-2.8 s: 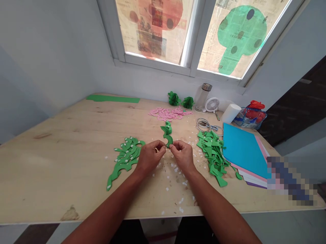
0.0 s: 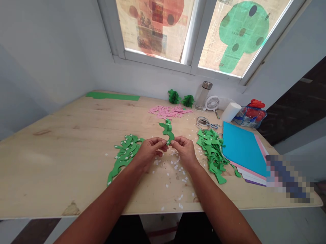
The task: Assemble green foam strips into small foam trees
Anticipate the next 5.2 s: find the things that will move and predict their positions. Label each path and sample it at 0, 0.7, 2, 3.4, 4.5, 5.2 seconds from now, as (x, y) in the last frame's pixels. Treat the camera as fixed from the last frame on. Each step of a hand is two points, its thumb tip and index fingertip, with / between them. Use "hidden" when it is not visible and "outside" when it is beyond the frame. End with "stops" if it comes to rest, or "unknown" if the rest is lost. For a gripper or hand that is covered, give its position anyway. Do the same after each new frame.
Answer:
right hand: (171, 142)/(170, 143) (171, 142)/(170, 142) (169, 144)/(168, 147) stops

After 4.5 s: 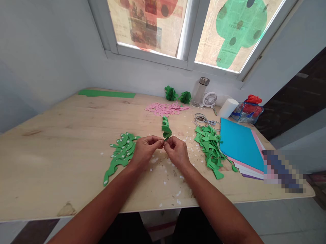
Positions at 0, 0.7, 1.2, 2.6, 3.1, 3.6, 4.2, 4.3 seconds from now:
plain wavy green foam strip: (167, 132) (168, 133) (166, 132) (163, 130) (167, 132) (171, 132) (178, 134) (178, 136)
left hand: (166, 142)/(165, 142) (166, 142)/(165, 143) (166, 142)/(164, 142) (161, 139)/(160, 140) (165, 142)/(163, 144) (168, 143)/(165, 145) (168, 144)/(173, 143) (166, 140)/(172, 140)
right hand: (165, 144)/(165, 146) (165, 144)/(165, 146) (166, 144)/(164, 145) (170, 143)/(167, 140) (170, 144)/(172, 146) (171, 144)/(172, 145) (179, 143)/(178, 145) (179, 144)/(179, 147)

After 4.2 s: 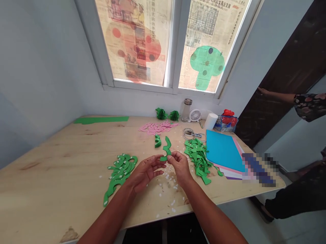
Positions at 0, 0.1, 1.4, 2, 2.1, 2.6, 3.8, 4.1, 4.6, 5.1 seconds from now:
plain wavy green foam strip: (167, 149) (167, 150) (168, 161) (173, 162) (176, 163) (176, 168) (173, 167) (167, 168) (164, 166) (162, 165)
wavy green foam strip with white tape tabs: (112, 188) (112, 188) (112, 188) (112, 188) (112, 189) (113, 194) (133, 160) (151, 169) (162, 171) (166, 177)
left hand: (159, 158)/(164, 157) (157, 155)/(163, 155) (170, 158)/(169, 158) (156, 170)/(157, 165) (128, 176)/(130, 173) (115, 187)/(115, 187) (130, 166)/(128, 168) (149, 173)/(150, 174) (160, 182)/(162, 185) (152, 174)/(152, 172)
right hand: (167, 156)/(167, 158) (168, 157)/(168, 159) (172, 171)/(170, 171) (175, 169)/(174, 169) (178, 169)/(178, 170) (178, 173)/(178, 175) (176, 172)/(176, 174) (172, 173)/(172, 174) (168, 171)/(170, 171) (167, 172)/(167, 171)

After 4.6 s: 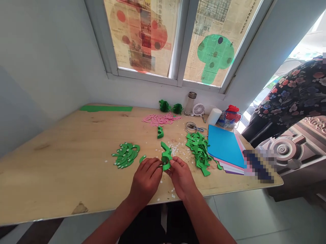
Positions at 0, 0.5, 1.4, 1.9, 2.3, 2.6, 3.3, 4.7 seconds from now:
plain wavy green foam strip: (166, 156) (164, 155) (162, 158) (164, 157) (168, 157) (164, 162) stops
wavy green foam strip with white tape tabs: (164, 161) (167, 166) (161, 165) (162, 159) (152, 159) (163, 161) stops
left hand: (161, 170)/(163, 173) (154, 162)/(154, 160) (161, 156)/(159, 159) (160, 158)/(159, 159) (152, 158)/(149, 160) (161, 161)/(159, 165) (162, 160)/(159, 163) (161, 159)/(158, 161)
right hand: (170, 161)/(171, 160) (168, 161)/(168, 161) (166, 164)/(165, 164) (167, 163)/(167, 164) (171, 162)/(170, 163) (167, 167)/(167, 167) (167, 167)/(167, 168) (166, 166)/(165, 166)

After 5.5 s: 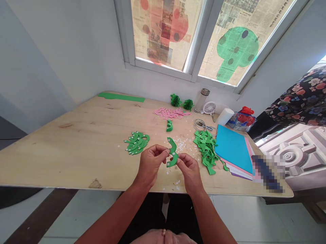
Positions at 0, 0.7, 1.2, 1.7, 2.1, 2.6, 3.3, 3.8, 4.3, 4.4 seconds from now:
left hand: (171, 151)/(168, 153) (171, 151)/(168, 153) (170, 151)/(168, 152) (169, 150)/(167, 152) (170, 151)/(167, 152) (172, 155)/(171, 148) (171, 156)/(170, 149) stops

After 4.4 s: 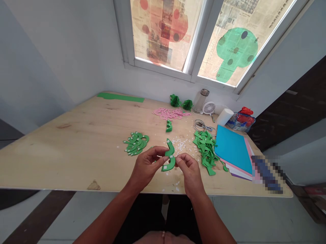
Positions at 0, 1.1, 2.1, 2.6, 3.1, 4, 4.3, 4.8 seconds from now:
wavy green foam strip with white tape tabs: (170, 155) (172, 160) (170, 160) stops
left hand: (170, 158)/(169, 152) (170, 165)/(171, 159) (169, 164)/(170, 158) (166, 162)/(169, 158) (166, 164)/(170, 159) (168, 159)/(167, 162) (169, 159)/(168, 161) (167, 155)/(168, 157)
right hand: (177, 158)/(176, 162) (176, 156)/(175, 158) (174, 158)/(173, 157) (174, 157)/(171, 156) stops

